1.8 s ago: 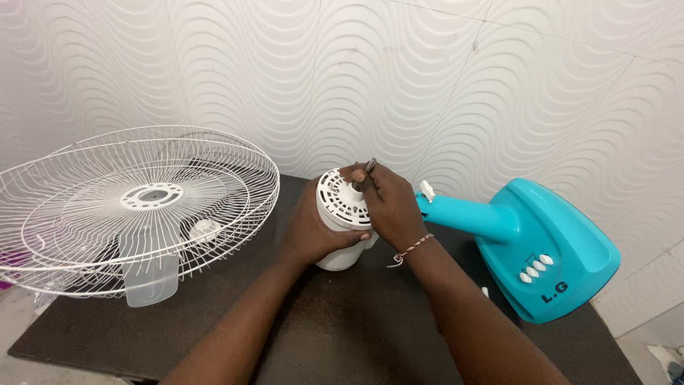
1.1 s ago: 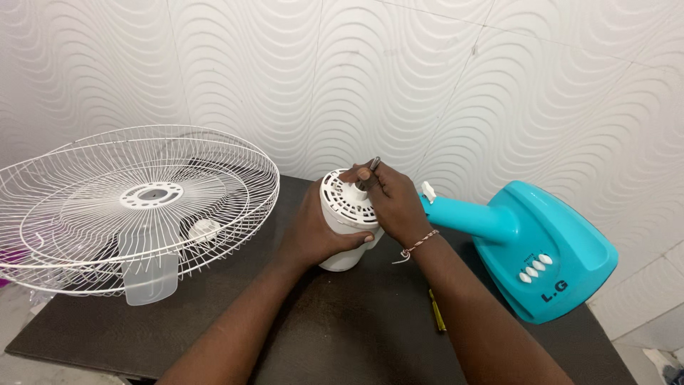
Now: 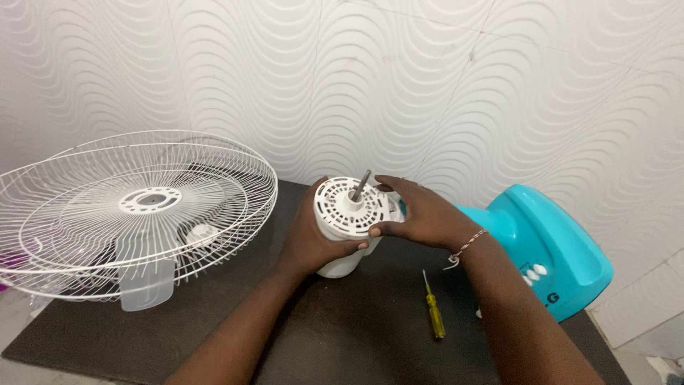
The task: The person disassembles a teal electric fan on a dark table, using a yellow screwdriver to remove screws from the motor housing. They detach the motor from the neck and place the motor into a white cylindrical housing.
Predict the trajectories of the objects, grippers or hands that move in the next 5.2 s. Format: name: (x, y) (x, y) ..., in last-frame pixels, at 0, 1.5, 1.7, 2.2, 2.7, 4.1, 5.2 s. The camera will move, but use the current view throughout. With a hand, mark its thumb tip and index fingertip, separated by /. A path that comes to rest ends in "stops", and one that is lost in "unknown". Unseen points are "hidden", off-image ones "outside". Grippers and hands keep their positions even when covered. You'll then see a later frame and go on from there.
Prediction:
left hand: (369, 248)/(330, 179) (361, 186)/(361, 187) (363, 181)/(358, 181) (361, 178)/(357, 184) (367, 181)/(356, 173) (328, 170)/(337, 184) (325, 186)/(342, 197)
right hand: (373, 235)/(383, 176) (370, 250)/(379, 194) (368, 247)/(380, 200) (368, 242)/(378, 196) (367, 239)/(387, 167) (366, 241)/(371, 188) (358, 166)/(355, 187)

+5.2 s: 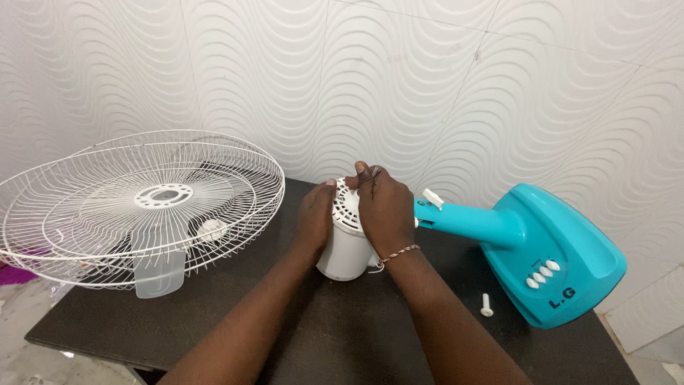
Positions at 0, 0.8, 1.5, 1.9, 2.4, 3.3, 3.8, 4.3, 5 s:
left hand: (329, 183)/(345, 195) (322, 183)/(342, 180) (331, 187)/(349, 179) stops
right hand: (359, 162)/(357, 184) (358, 162)/(356, 185) (360, 170)/(359, 190) (400, 198)/(404, 183) (371, 248)/(388, 204) (395, 193)/(389, 196) (394, 191)/(395, 195) (392, 189)/(390, 199) (389, 193)/(386, 197)

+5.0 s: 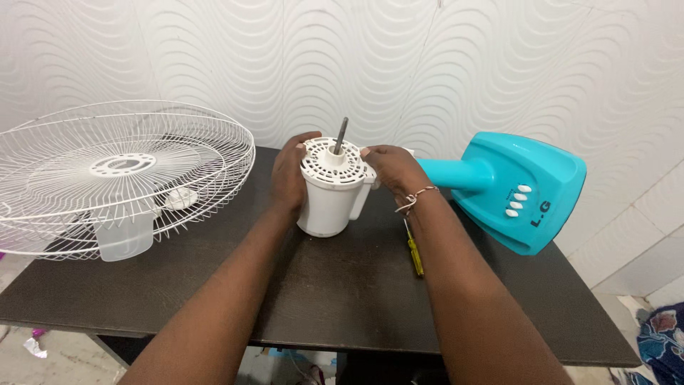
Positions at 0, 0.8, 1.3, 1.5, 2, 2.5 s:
right hand: (360, 150)/(358, 157) (363, 153)/(367, 140) (364, 155)/(354, 144) (363, 156)/(355, 151) (357, 145)/(358, 133) (372, 152)/(365, 139)

